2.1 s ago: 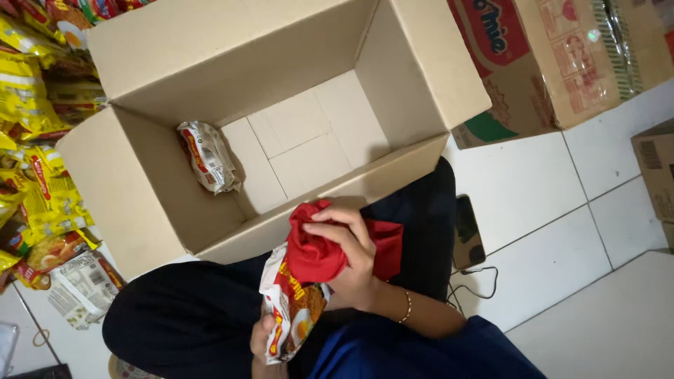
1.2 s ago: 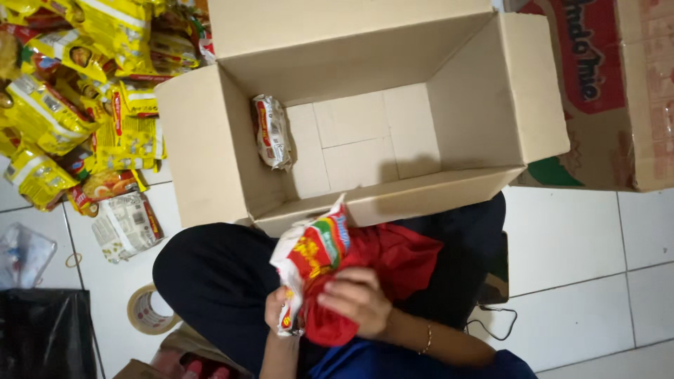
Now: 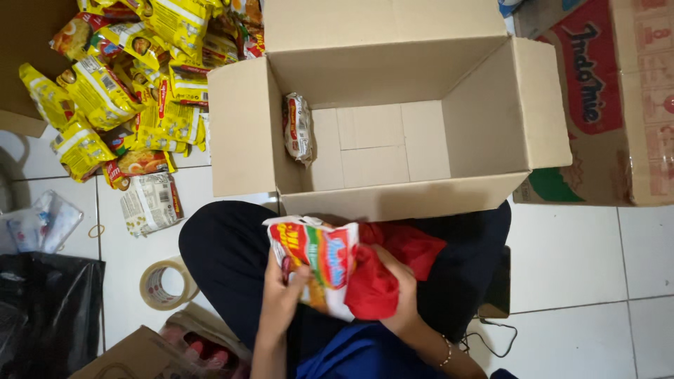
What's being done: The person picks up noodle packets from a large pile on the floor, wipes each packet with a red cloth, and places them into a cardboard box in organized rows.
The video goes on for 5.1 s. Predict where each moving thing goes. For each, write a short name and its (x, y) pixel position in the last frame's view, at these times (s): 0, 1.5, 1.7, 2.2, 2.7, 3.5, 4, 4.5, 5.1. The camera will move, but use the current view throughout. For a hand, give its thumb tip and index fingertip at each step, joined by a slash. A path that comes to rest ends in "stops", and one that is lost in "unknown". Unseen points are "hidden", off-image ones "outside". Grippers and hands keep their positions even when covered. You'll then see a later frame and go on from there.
red cloth: (384, 272) (377, 261) (371, 285) (379, 252) (377, 264) stops
white and red noodle packet: (314, 265) (321, 274) (312, 268) (294, 269) (318, 254) (347, 108) (317, 115) (320, 116) (317, 126)
left hand: (307, 272)/(297, 244) (307, 260)/(337, 241) (288, 255)/(324, 237) (301, 244)/(339, 234) (283, 241)/(340, 220) (211, 209)/(216, 186) (228, 192)/(227, 182) (228, 190)/(231, 181) (170, 203)/(121, 209)
right hand: (360, 281)/(367, 257) (340, 288)/(355, 259) (331, 316)/(335, 302) (377, 260)/(380, 234) (404, 311)/(386, 255) (355, 134)/(360, 103) (306, 155)/(318, 116) (311, 155)/(331, 116) (359, 307)/(361, 272)

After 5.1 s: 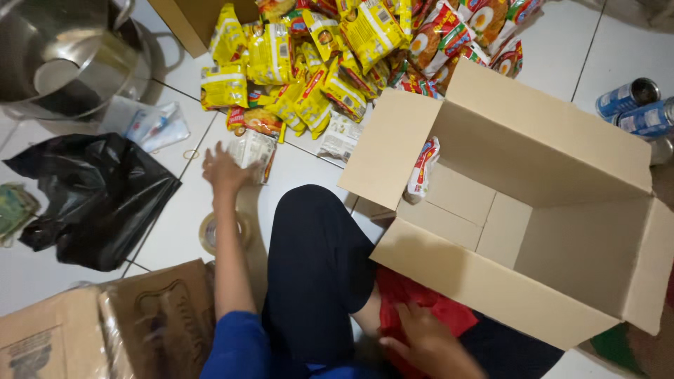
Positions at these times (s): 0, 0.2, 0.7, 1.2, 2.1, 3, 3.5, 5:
red cloth: (416, 311) (416, 311) (414, 331) (442, 372) (450, 311) (440, 309) (448, 315) (422, 343)
white and red noodle packet: (252, 156) (257, 154) (266, 170) (394, 241) (432, 294) (425, 279) (432, 278) (379, 273)
left hand: (270, 164)/(228, 146) (276, 173)/(229, 139) (236, 190)/(272, 165) (357, 244)/(391, 237) (403, 297)/(423, 256) (404, 300)/(416, 268) (404, 301)/(418, 271) (350, 291)/(346, 248)
right hand: (381, 346)/(394, 315) (396, 319)/(393, 301) (420, 362)/(416, 354) (495, 367)/outside (422, 305)/(454, 282) (429, 321)/(442, 286) (428, 333)/(430, 294) outside/(381, 367)

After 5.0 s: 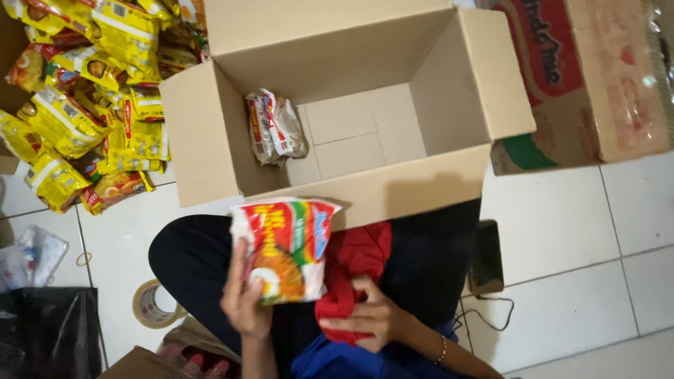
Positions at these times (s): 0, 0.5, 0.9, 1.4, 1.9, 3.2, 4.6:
red cloth: (350, 282) (335, 255) (334, 251) (333, 251) (333, 253) (338, 258) (337, 318)
white and red noodle packet: (284, 249) (234, 279) (244, 283) (249, 276) (248, 272) (270, 254) (296, 273)
left hand: (261, 287)/(240, 251) (209, 289)/(199, 258) (215, 288)/(208, 261) (217, 283)/(212, 255) (215, 280)/(211, 252) (235, 271)/(238, 238) (256, 286)/(257, 244)
right hand: (347, 339)/(328, 327) (334, 282)/(313, 272) (334, 275)/(313, 266) (334, 275)/(314, 266) (332, 276)/(313, 267) (340, 281)/(320, 268) (331, 361)/(312, 334)

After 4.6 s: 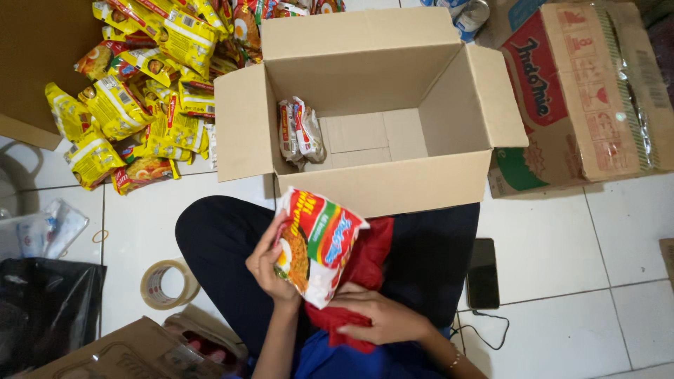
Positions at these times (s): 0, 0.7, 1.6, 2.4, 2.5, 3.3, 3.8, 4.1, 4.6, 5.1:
red cloth: (350, 290) (328, 269) (328, 269) (328, 269) (328, 269) (341, 270) (336, 271) (375, 282) (339, 240) (317, 267)
white and red noodle packet: (316, 245) (403, 179) (318, 122) (312, 127) stops
white and red noodle packet: (212, 145) (212, 145) (212, 145) (212, 145) (212, 145) (209, 136) (156, 116) (159, 180) (298, 240) (271, 225)
left hand: (279, 254)/(282, 221) (357, 231)/(338, 187) (270, 191)/(276, 188) (198, 180)/(208, 180) (172, 171)/(184, 170) (224, 145)/(207, 166) (141, 123)/(134, 132) (120, 207)/(111, 196) (274, 241)/(304, 231) (239, 227)/(258, 203)
right hand: (339, 336)/(322, 310) (419, 208)/(426, 188) (307, 143)/(322, 137) (327, 146)/(338, 121) (332, 144)/(335, 119) (322, 318)/(331, 299) (343, 334)/(336, 325) (504, 296)/(458, 318) (332, 227)/(332, 197) (306, 270)/(295, 259)

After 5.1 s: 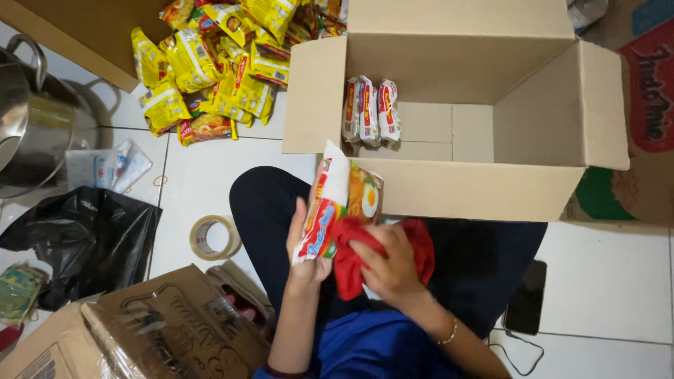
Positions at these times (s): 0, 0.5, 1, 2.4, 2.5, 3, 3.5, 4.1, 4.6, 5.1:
red cloth: (371, 255) (372, 254) (376, 252) (397, 258) (379, 254) (372, 247) (393, 245) (392, 255) stops
white and red noodle packet: (337, 205) (349, 206) (352, 204) (375, 206) (377, 208) (364, 197) (366, 199) (358, 210) (495, 134) (424, 117)
left hand: (307, 202)/(327, 180) (332, 232)/(343, 198) (331, 222)/(346, 215) (348, 215)/(357, 183) (346, 216)/(357, 185) (348, 218)/(361, 207) (352, 229)/(369, 231) (362, 246)/(336, 198) (378, 176)/(371, 136) (260, 94)/(269, 95)
right hand: (361, 257)/(354, 243) (366, 250)/(352, 239) (365, 253)/(352, 246) (413, 269)/(434, 252) (379, 272)/(390, 264) (380, 242)/(384, 234) (403, 231)/(411, 226) (420, 278)/(409, 244) (481, 174)/(513, 139) (416, 126)/(433, 128)

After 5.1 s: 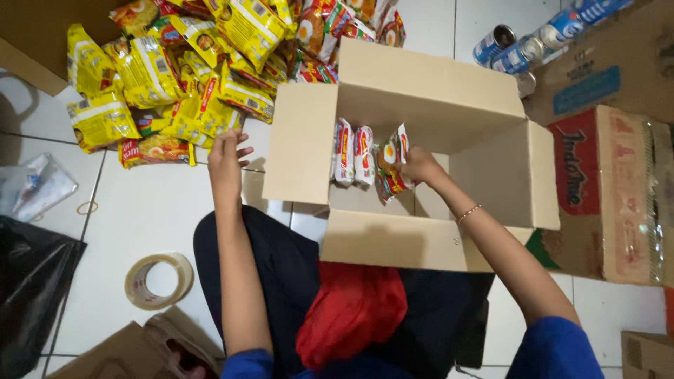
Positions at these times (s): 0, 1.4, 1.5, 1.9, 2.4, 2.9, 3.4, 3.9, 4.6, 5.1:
red cloth: (353, 311) (353, 311) (353, 311) (353, 311) (353, 311) (353, 311) (353, 311) (343, 303) (386, 347) (428, 377)
white and red noodle packet: (320, 27) (320, 27) (320, 27) (320, 27) (320, 27) (323, 21) outside (385, 162) (418, 302) (440, 358)
left hand: (234, 131)/(242, 130) (256, 132)/(260, 132) (262, 125)/(265, 127) (289, 69)/(290, 69) (355, 32)/(356, 39) (341, 51)/(295, 8) outside (368, 177)/(333, 121) (393, 329)/(403, 277) (424, 363)/(441, 316)
right hand: (386, 174)/(401, 177) (370, 187)/(383, 151) (369, 188)/(384, 152) (390, 192)/(396, 158) (373, 234)/(396, 227) (387, 228)/(410, 228) (383, 241)/(401, 217) (355, 320)/(344, 297) (416, 331)/(414, 318) (470, 357)/(457, 342)

